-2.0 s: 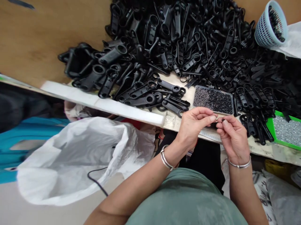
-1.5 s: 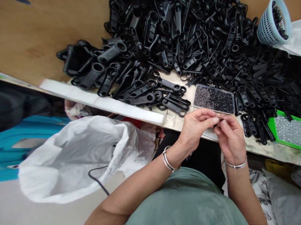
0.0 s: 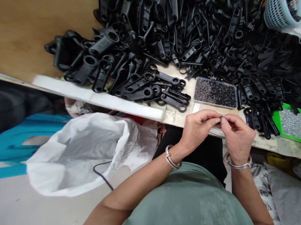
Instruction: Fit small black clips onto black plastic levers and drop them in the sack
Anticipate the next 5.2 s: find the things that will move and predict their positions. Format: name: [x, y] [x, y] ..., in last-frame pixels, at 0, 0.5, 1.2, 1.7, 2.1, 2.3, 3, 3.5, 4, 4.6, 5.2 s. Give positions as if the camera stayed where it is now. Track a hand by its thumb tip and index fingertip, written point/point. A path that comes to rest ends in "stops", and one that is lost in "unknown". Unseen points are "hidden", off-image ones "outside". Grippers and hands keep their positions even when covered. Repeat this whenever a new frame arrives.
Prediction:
small black clip with spring: [221, 118] [225, 119] [223, 122] [223, 124] [222, 124] [221, 124] [219, 123] [221, 123] [225, 127] [220, 122] [220, 121]
left hand: [221, 119]/[222, 117] [217, 123]/[223, 118] [220, 122]/[223, 121] [221, 125]/[224, 123] [221, 125]/[223, 123] [219, 124]/[221, 122] [216, 124]/[220, 121] [214, 125]/[221, 122] [204, 122]/[209, 123] [205, 124]/[209, 127] [203, 125]/[212, 125]
right hand: [222, 119]/[220, 119] [225, 120]/[224, 121] [223, 125]/[222, 124] [226, 123]/[221, 128] [223, 123]/[219, 129] [222, 121]/[219, 126] [219, 124]/[217, 123] [222, 124]/[221, 124] [226, 127]/[224, 128] [220, 124]/[218, 124] [221, 123]/[220, 130]

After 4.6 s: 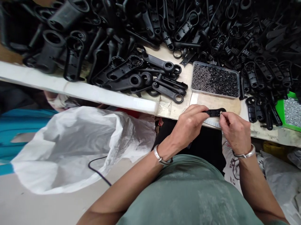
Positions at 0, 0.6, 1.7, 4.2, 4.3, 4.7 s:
black plastic lever with ring end: [214, 112] [212, 112] [216, 109] [254, 110] [254, 110] hidden
black plastic lever with ring end: [168, 92] [168, 92] [168, 92] [166, 87] [167, 86] [187, 96]
left hand: [205, 116]/[210, 119] [202, 117]/[212, 116] [206, 119]/[214, 117] [169, 92]/[178, 91] [173, 91]/[183, 90] [204, 87]/[201, 93]
right hand: [221, 115]/[219, 116] [222, 115]/[221, 121] [224, 113]/[229, 102] [265, 114]/[265, 106] unknown

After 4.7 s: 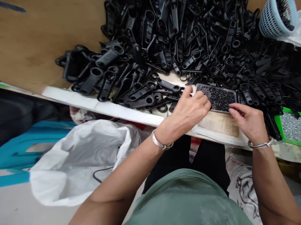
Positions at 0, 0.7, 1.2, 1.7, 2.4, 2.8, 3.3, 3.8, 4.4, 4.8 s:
black plastic lever with ring end: [190, 113] [212, 123] stops
left hand: [205, 106]/[203, 110] [215, 121]/[212, 124] [199, 97]/[199, 105] [199, 99]/[201, 108] [197, 99]/[198, 106] [207, 98]/[207, 102] [202, 98]/[204, 104] [197, 96]/[200, 102] [194, 92]/[197, 99] [203, 91]/[205, 98]
right hand: [231, 110]/[228, 106] [225, 107]/[223, 108] [227, 105]/[225, 108] [223, 108]/[222, 113] [229, 103]/[227, 107] [223, 97]/[219, 95] [222, 96]/[218, 97] [225, 100]/[220, 101] [230, 102]/[226, 103] [229, 108]/[227, 106]

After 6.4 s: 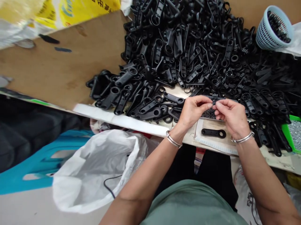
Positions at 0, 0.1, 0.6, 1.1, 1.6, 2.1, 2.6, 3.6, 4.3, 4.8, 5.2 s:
small black clip with spring: [214, 104] [213, 104] [219, 110] [222, 126] [221, 131] [221, 132] [221, 134] [225, 138] [225, 139] [229, 138] [226, 134]
left hand: [213, 105]/[213, 104] [213, 106]/[213, 105] [215, 110]/[213, 109] [222, 130]/[217, 121] [223, 133]/[218, 123] [222, 133]/[218, 126] [221, 135]/[221, 126] [223, 140]/[227, 139] [223, 141]/[228, 142] [207, 136]/[211, 131] [209, 137]/[211, 137]
right hand: [214, 103]/[216, 105] [212, 103]/[214, 104] [221, 109]/[221, 107] [223, 128]/[226, 124] [221, 132]/[223, 128] [222, 133]/[222, 130] [222, 132]/[223, 131] [226, 140]/[225, 137] [225, 141]/[225, 139] [230, 138]/[230, 137] [226, 135]/[225, 135]

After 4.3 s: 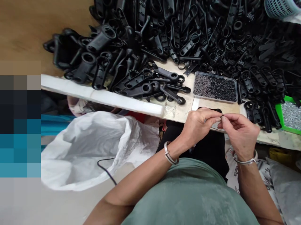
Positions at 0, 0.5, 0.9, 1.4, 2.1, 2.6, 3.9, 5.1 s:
small black clip with spring: [222, 116] [225, 116] [223, 114] [228, 122] [226, 123] [222, 123] [218, 121] [215, 114]
left hand: [219, 118]/[225, 118] [203, 115]/[207, 110] [205, 116]/[207, 116] [219, 122]/[215, 125] [220, 121]/[218, 125] [219, 121]/[218, 125] [215, 120]/[216, 125] [204, 115]/[206, 119]
right hand: [222, 118]/[221, 116] [226, 116]/[226, 116] [222, 114]/[221, 114] [229, 122]/[229, 122] [226, 125]/[226, 124] [224, 125]/[222, 125] [220, 124]/[217, 123] [217, 115]/[216, 117]

